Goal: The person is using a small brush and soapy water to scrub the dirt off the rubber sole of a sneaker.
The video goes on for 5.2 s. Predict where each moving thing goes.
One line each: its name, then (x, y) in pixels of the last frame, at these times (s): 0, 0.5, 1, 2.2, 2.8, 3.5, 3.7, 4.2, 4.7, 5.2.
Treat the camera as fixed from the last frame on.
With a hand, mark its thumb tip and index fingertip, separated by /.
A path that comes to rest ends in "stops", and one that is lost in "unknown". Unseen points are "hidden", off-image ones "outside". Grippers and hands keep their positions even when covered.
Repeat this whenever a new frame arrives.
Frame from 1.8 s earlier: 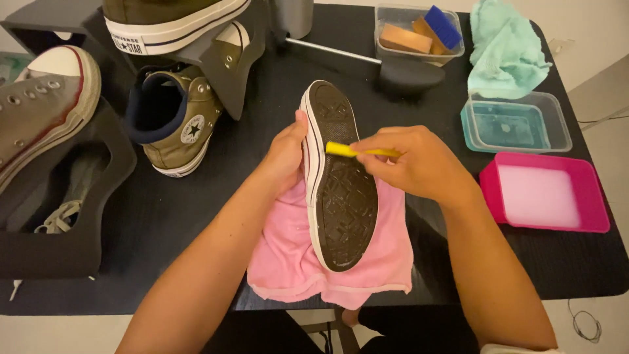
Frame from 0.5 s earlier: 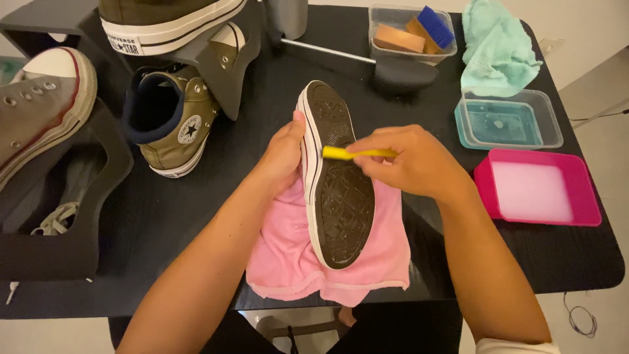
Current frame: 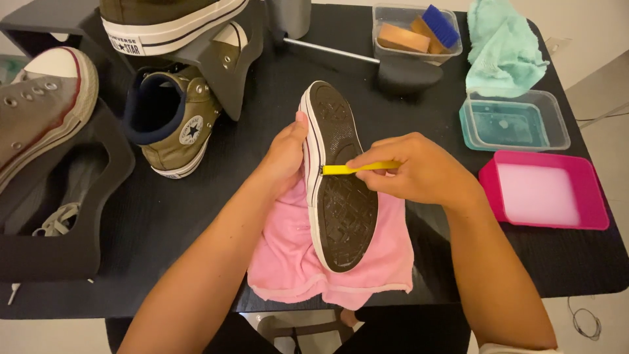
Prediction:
sneaker with dark brown sole and white rim: (338, 177) (339, 179) (338, 176) (329, 159) (327, 161) (330, 162) (330, 161) (330, 162) (329, 163) (319, 161)
small yellow brush: (371, 166) (372, 169) (369, 182) (361, 180) (365, 159) (391, 139) (392, 133) (381, 136) (380, 147) (509, 138)
left hand: (309, 107)/(324, 125) (310, 109)/(325, 127) (310, 109)/(326, 123) (292, 99)/(309, 106) (295, 99)/(310, 115) (296, 102)/(313, 114) (297, 101)/(313, 113) (295, 101)/(312, 113) (296, 102)/(313, 113) (286, 105)/(306, 111)
right hand: (366, 173)/(345, 166) (365, 179)/(348, 174) (363, 190)/(349, 189) (361, 186)/(351, 191) (360, 166)/(343, 163) (378, 143)/(363, 140) (380, 140)/(367, 138) (368, 138)/(353, 138) (369, 151)/(353, 152) (516, 159)/(505, 122)

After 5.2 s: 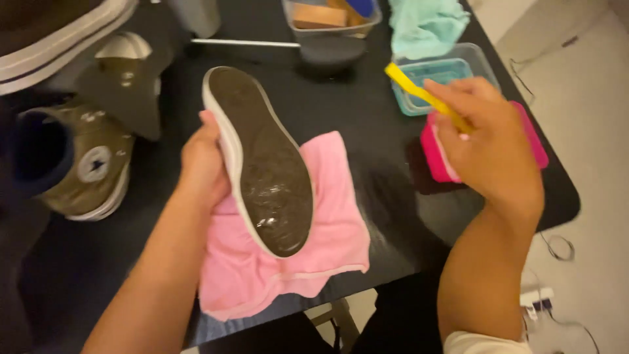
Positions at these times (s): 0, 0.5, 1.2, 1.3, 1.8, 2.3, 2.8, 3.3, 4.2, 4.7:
sneaker with dark brown sole and white rim: (260, 162) (247, 159) (251, 158) (252, 158) (256, 158) (262, 159) (267, 160) (265, 158) (272, 157) (270, 156)
small yellow brush: (432, 100) (471, 147) (487, 170) (482, 178) (489, 177) (323, 145) (288, 147) (295, 183) stops
right hand: (443, 120)/(425, 85) (483, 155)/(470, 144) (488, 184)/(487, 161) (483, 191)/(482, 168) (489, 192)/(494, 170) (325, 148)/(317, 142) (285, 148)/(273, 148) (280, 189)/(282, 194) (280, 193)/(273, 190) (285, 186)/(280, 188)

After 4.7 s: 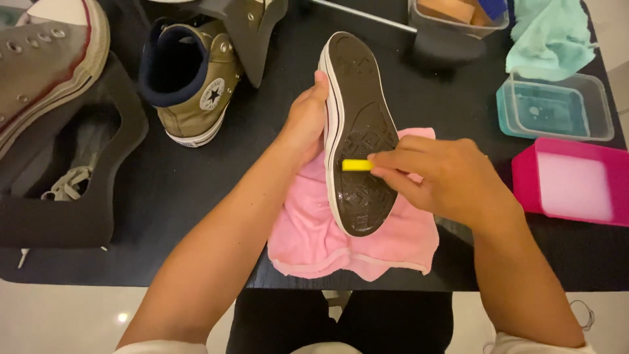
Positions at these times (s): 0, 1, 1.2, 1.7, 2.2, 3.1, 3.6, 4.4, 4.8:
sneaker with dark brown sole and white rim: (357, 135) (357, 136) (357, 136) (356, 138) (355, 138) (353, 139) (352, 137) (328, 66) (339, 82)
small yellow brush: (393, 165) (401, 187) (412, 135) (415, 153) (421, 151) (424, 170) (419, 179) (409, 142) (403, 150)
left hand: (321, 74)/(344, 87) (323, 74)/(347, 86) (322, 75)/(346, 88) (321, 77)/(342, 89) (321, 77)/(343, 90) (319, 77)/(342, 90) (318, 75)/(339, 88) (274, 40)/(307, 16) (293, 62)/(348, 63)
right hand: (382, 168)/(376, 168) (382, 190)/(377, 189) (395, 137)/(390, 132) (393, 165)/(387, 161) (405, 160)/(399, 156) (410, 178)/(403, 178) (407, 187)/(399, 188) (393, 144)/(392, 141) (389, 147)/(376, 144)

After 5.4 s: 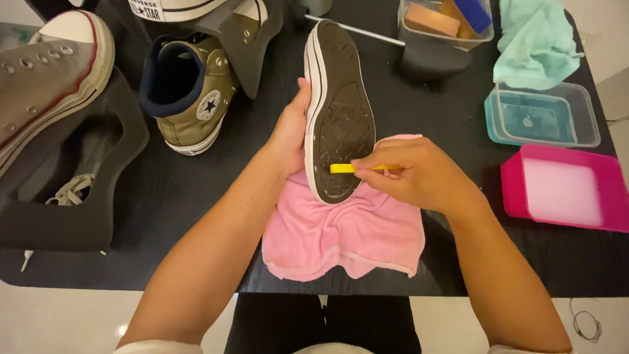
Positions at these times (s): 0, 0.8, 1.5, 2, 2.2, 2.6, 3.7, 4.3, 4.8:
small yellow brush: (377, 167) (378, 166) (372, 167) (372, 171) (381, 166) (380, 174) (400, 163) (385, 182) (370, 165)
left hand: (307, 76)/(343, 90) (314, 81)/(330, 94) (321, 79)/(329, 91) (315, 83)/(332, 96) (317, 83)/(333, 97) (310, 83)/(337, 100) (308, 80)/(331, 95) stops
right hand: (362, 169)/(351, 169) (370, 169)/(355, 168) (363, 168)/(350, 171) (367, 174)/(352, 175) (370, 173)/(364, 177) (372, 184)/(363, 184) (391, 177)/(379, 173) (369, 198)/(366, 196) (359, 175)/(343, 175)

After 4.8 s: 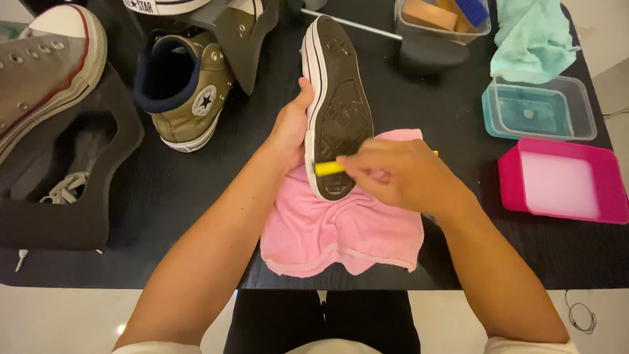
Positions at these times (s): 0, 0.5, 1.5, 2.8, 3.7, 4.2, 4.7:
sneaker with dark brown sole and white rim: (337, 108) (338, 110) (324, 115) (316, 117) (320, 116) (330, 104) (327, 99)
small yellow brush: (370, 162) (372, 166) (542, 130) (565, 174) (544, 144) (373, 144) (393, 143)
left hand: (306, 78)/(331, 92) (312, 77)/(331, 91) (307, 81)/(324, 106) (304, 81)/(311, 96) (304, 86)/(322, 98) (296, 74)/(333, 83) (299, 71)/(325, 81)
right hand: (358, 172)/(342, 172) (359, 175)/(346, 177) (545, 141)/(532, 113) (576, 179)/(557, 181) (549, 150)/(529, 141) (364, 147)/(357, 140) (372, 152)/(372, 157)

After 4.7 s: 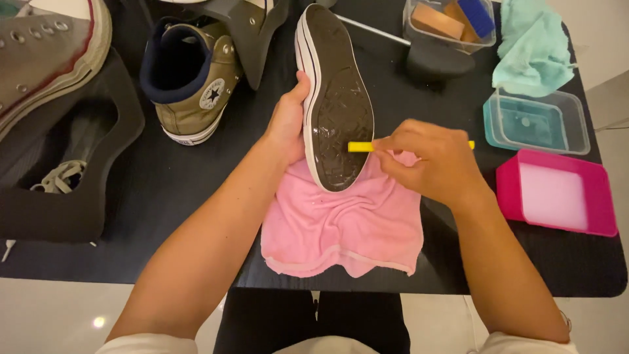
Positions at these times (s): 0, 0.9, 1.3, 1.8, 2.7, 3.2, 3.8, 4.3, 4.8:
sneaker with dark brown sole and white rim: (334, 98) (334, 101) (335, 102) (335, 102) (344, 94) (344, 78) (323, 79) stops
small yellow brush: (401, 147) (389, 174) (387, 180) (393, 179) (390, 152) (391, 169) (386, 170) (389, 161) (400, 144)
left hand: (309, 68)/(333, 80) (310, 69)/(328, 84) (309, 69)/(330, 85) (310, 68)/(331, 84) (312, 60)/(349, 69) (304, 67)/(354, 73) (281, 52)/(326, 45) (277, 51)/(318, 45) (271, 49)/(319, 39)
right hand: (379, 154)/(379, 159) (373, 185)/(370, 187) (365, 194)/(358, 194) (376, 190)/(368, 192) (379, 159)/(372, 160) (367, 179)/(368, 183) (364, 179)/(363, 185) (373, 170)/(367, 170) (384, 151)/(380, 145)

